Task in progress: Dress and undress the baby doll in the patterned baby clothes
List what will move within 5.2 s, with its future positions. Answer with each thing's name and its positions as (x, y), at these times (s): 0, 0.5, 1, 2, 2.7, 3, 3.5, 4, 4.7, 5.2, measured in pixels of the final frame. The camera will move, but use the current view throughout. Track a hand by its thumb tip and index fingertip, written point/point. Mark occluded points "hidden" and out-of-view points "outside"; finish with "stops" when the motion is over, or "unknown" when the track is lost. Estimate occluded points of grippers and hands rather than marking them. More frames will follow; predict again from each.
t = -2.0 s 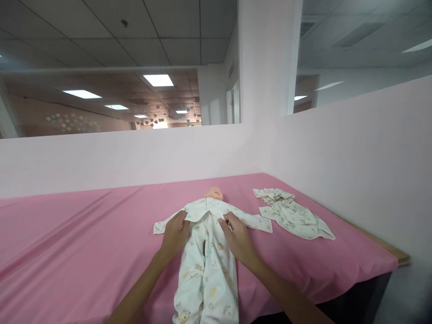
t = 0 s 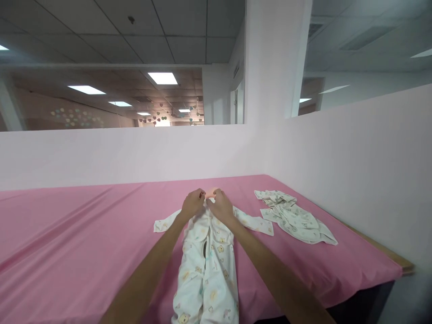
left hand: (203, 195)/(206, 198) (207, 203)/(211, 200) (208, 203)/(212, 202) (204, 204)/(207, 204) (210, 208)/(211, 210) (208, 207)/(210, 209) (208, 207)/(210, 209) (206, 207)/(208, 210) (210, 209)/(212, 205) (209, 210)/(210, 216)
right hand: (210, 200)/(213, 197) (214, 199)/(213, 201) (215, 202)/(214, 205) (213, 208)/(213, 209) (214, 206)/(215, 208) (214, 205)/(213, 207) (214, 207)/(213, 209) (213, 205)/(214, 205) (219, 214)/(219, 218) (215, 211)/(216, 215)

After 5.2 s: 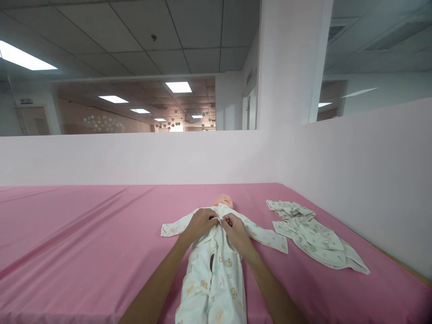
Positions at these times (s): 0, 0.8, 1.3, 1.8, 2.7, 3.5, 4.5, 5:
white patterned baby shirt: (219, 225) (220, 224) (221, 224) (239, 219) (236, 223) (185, 234) (183, 239) (252, 236)
baby doll with white body: (218, 229) (218, 229) (218, 229) (218, 229) (214, 224) (209, 223) (213, 221) (219, 222)
left hand: (216, 218)/(217, 224) (218, 221)/(218, 224) (219, 223)/(220, 226) (184, 209)/(182, 215) (191, 215)/(190, 219) (178, 216)/(179, 220) unknown
right hand: (222, 219)/(223, 224) (223, 220)/(224, 226) (226, 223)/(225, 226) (256, 216)/(255, 220) (204, 216)/(204, 211) (199, 217)/(197, 207) (226, 212)/(225, 206) (278, 236)/(276, 233)

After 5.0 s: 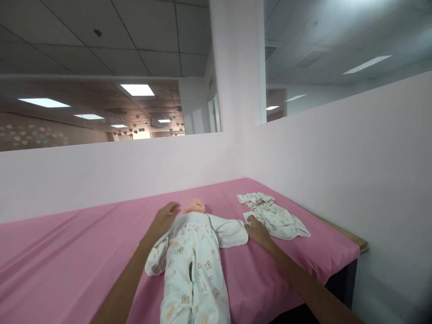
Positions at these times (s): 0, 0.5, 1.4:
white patterned baby shirt: (226, 230) (237, 231) (233, 233)
left hand: (178, 209)/(181, 207) (207, 223)/(212, 217) (227, 218)/(227, 212)
right hand: (247, 224)/(246, 222) (273, 200)/(268, 202) (247, 215)/(244, 219)

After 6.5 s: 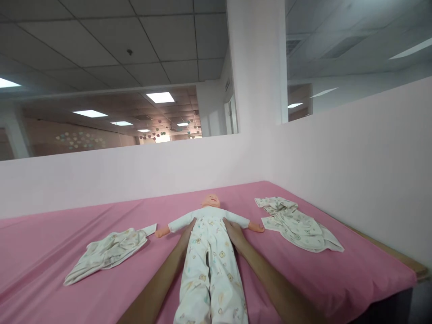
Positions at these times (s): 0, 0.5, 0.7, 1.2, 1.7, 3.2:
white patterned baby pants: hidden (211, 267) (212, 267) (211, 270) (212, 273) (212, 289)

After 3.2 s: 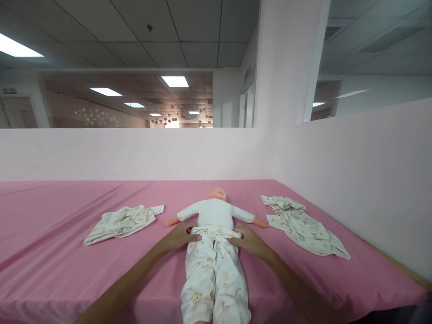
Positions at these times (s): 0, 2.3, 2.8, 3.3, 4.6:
white patterned baby pants: (215, 271) (215, 284) (215, 291) (216, 285) outside
left hand: (202, 236)/(195, 235) outside/(196, 255) outside/(197, 264) unknown

